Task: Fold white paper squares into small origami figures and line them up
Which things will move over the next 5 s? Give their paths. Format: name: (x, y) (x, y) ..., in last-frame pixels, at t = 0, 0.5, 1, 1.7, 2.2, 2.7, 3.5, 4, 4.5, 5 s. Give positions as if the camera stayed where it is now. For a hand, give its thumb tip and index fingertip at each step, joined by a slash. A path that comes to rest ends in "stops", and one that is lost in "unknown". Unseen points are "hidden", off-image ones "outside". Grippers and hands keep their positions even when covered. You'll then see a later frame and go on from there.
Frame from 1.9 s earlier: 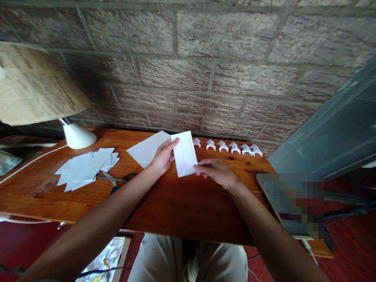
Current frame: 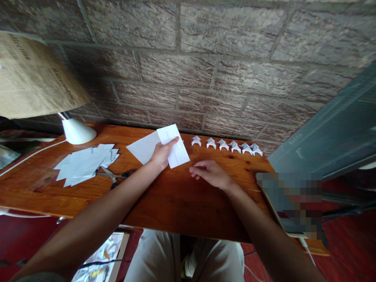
folded white paper: (173, 146) (189, 161) (194, 155) (200, 153) (198, 160) stops
left hand: (182, 137)/(180, 138) (196, 155)/(197, 154) (193, 150)/(194, 150) (193, 152)/(194, 149) (191, 151)/(192, 146) (190, 150)/(189, 149) (192, 148)/(192, 145) (191, 148)/(191, 145) (191, 145)/(194, 149) (191, 147)/(194, 149)
right hand: (189, 169)/(191, 175) (195, 159)/(195, 163) (198, 157)/(198, 164) (204, 153)/(201, 150) (206, 152)/(202, 151) (206, 154)/(200, 153) (201, 155)/(201, 148) stops

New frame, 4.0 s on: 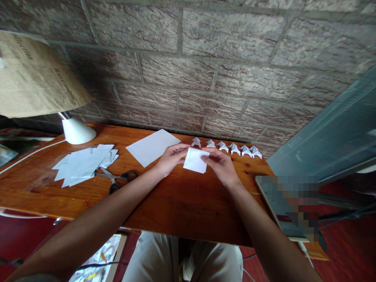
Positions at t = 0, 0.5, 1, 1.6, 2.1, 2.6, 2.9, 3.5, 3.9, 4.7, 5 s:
left hand: (191, 149)/(191, 147) (191, 146)/(194, 151) (191, 148)/(194, 150) (193, 151)/(194, 150) (193, 150)/(195, 151) (197, 155)/(197, 158) (195, 152)/(195, 154) (195, 153)/(195, 151) (192, 149)/(191, 146) (193, 152)/(195, 151) (194, 153)/(195, 152)
right hand: (202, 157)/(202, 150) (201, 158)/(201, 151) (200, 158)/(200, 150) (202, 154)/(199, 153) (204, 152)/(200, 157) (202, 154)/(199, 156) (201, 154)/(198, 158) (205, 152)/(203, 153) (197, 160)/(195, 158) (197, 160)/(194, 155) (200, 156)/(199, 152)

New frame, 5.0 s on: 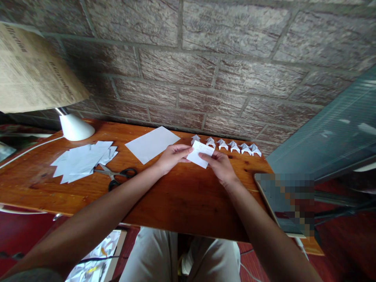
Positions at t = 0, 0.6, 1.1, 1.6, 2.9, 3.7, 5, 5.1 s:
folded white paper: (200, 154) (198, 156) (198, 158) (198, 157) (190, 161) (191, 160) (199, 154) (199, 154)
right hand: (199, 153)/(198, 150) (197, 158)/(196, 152) (200, 154)/(198, 149) (200, 154)/(198, 152) (199, 154)/(198, 154) (201, 153)/(200, 154) (207, 150)/(206, 150) (207, 149)/(206, 149)

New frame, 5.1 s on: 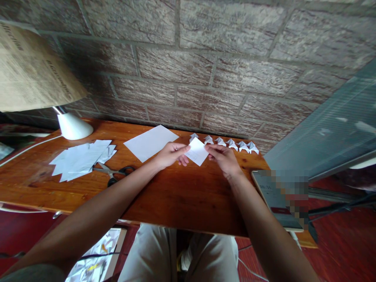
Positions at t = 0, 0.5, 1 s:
left hand: (191, 147)/(191, 154) (192, 149)/(195, 149) (198, 171)/(200, 143)

